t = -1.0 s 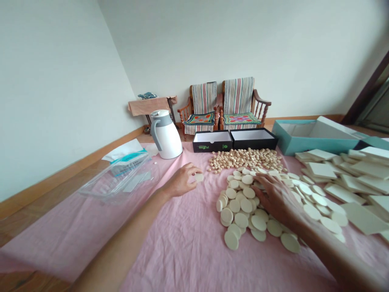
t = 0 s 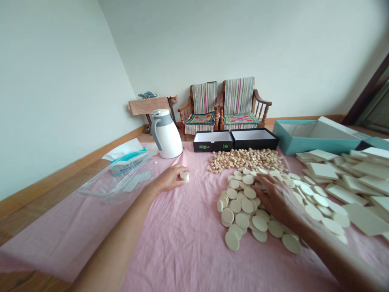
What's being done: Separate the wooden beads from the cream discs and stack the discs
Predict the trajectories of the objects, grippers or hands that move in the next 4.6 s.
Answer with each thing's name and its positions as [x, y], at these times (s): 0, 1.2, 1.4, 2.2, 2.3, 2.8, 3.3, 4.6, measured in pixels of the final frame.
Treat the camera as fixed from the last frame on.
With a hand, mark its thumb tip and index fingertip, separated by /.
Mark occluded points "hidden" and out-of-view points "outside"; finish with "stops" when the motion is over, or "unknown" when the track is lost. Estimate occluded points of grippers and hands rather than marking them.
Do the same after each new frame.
cream disc: hidden hidden hidden [208, 169] [195, 166] [179, 170] [182, 172] [182, 171]
left hand: [183, 182]/[191, 173] [183, 180]/[188, 175] [198, 180]/[199, 169] [211, 172]/[213, 168] [200, 169]/[201, 164] [182, 173]/[182, 168] [184, 177]/[184, 169] [213, 188]/[222, 188]

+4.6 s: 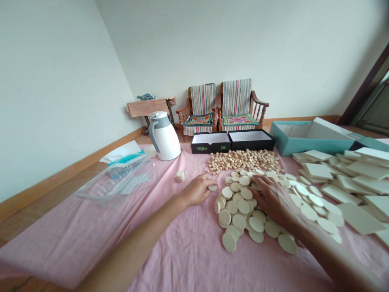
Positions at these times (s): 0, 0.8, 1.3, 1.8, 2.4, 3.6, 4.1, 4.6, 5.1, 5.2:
cream disc: [213, 187] [178, 171] stops
cream disc: hidden hidden hidden [226, 190] hidden [198, 177] hidden hidden hidden hidden
cream disc: hidden hidden hidden hidden hidden [207, 198] [199, 173] [198, 174] [192, 175] [193, 175]
left hand: [210, 190]/[219, 190] [178, 175]/[180, 169] [196, 175]/[200, 168] [226, 194]/[228, 188] [195, 179]/[200, 180] [204, 203]/[212, 196] [198, 175]/[202, 173] [196, 176]/[200, 173] [191, 178]/[195, 173] [193, 178]/[197, 172]

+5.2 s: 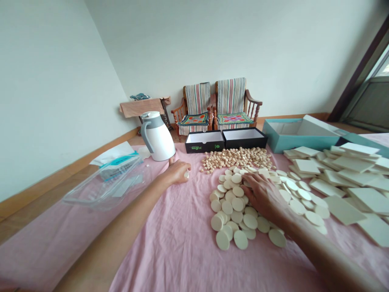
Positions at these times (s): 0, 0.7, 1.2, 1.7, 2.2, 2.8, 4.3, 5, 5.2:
cream disc: [222, 188] [220, 188] [187, 170] [185, 174] [186, 174] hidden hidden hidden hidden
cream disc: hidden hidden hidden hidden hidden hidden hidden [223, 174] [196, 166]
left hand: [187, 177]/[191, 172] [222, 192]/[224, 189] [183, 173]/[189, 172] [181, 176]/[189, 174] [184, 177]/[185, 177] [195, 179]/[199, 175] [195, 177]/[196, 172] [222, 178]/[226, 174] [195, 170]/[202, 163]

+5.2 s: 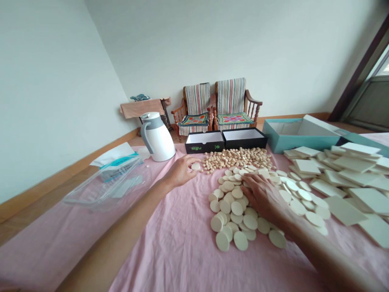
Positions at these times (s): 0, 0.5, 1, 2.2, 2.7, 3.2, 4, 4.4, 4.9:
cream disc: [196, 166] [178, 187] hidden hidden hidden hidden hidden hidden hidden
cream disc: hidden hidden hidden hidden hidden hidden [205, 191] [195, 178] [181, 175]
left hand: [194, 171]/[202, 164] [183, 167]/[182, 172] [183, 189]/[185, 189] [172, 189]/[176, 191] [172, 186]/[174, 187] [173, 185]/[174, 188] [172, 186]/[175, 187] [174, 186]/[178, 183] [176, 188]/[181, 184]
right hand: [243, 186]/[241, 180] [243, 186]/[241, 181] [244, 187]/[241, 180] [182, 195]/[183, 189] [183, 176]/[186, 174] [192, 169]/[194, 168] [208, 188]/[203, 185] [196, 180]/[193, 176] [183, 177]/[179, 167]

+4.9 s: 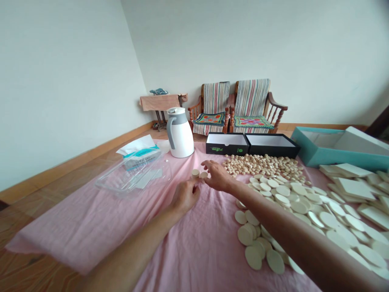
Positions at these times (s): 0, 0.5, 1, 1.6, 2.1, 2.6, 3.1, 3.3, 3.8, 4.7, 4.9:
cream disc: hidden [243, 201] [225, 179] [205, 173] [205, 174] [206, 174] [206, 175] [206, 174] [206, 173] [214, 169] [207, 169]
left hand: [199, 187]/[203, 184] [198, 187]/[204, 180] [198, 187]/[204, 180] [199, 187]/[203, 186] [198, 187]/[203, 185] [198, 177]/[202, 174] [201, 177]/[211, 176] [202, 177]/[210, 176] [205, 177]/[210, 174] [219, 175]/[218, 168] [209, 171]/[208, 167]
right hand: [206, 177]/[202, 166] [248, 204]/[241, 197] [226, 182]/[220, 178] [208, 177]/[199, 165] [245, 194]/[233, 192] [247, 200]/[239, 197] [250, 203]/[246, 204] [252, 203]/[248, 205] [253, 203]/[248, 202] [269, 199]/[264, 194] [282, 199]/[275, 195]

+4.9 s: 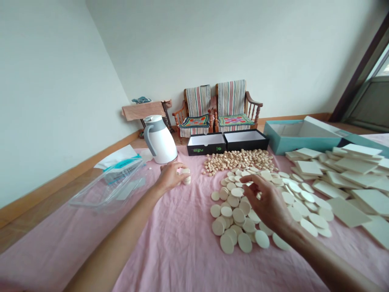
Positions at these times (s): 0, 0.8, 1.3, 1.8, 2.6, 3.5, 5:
cream disc: [215, 195] [215, 195] [215, 195] [207, 188] [198, 180] [198, 180] hidden
cream disc: hidden hidden hidden hidden [222, 192] [196, 172] [198, 179]
left hand: [188, 173]/[187, 170] [191, 186]/[192, 183] [219, 202]/[221, 195] [199, 179]/[202, 177] [224, 198]/[225, 195] [196, 177]/[201, 173] [218, 196]/[227, 191]

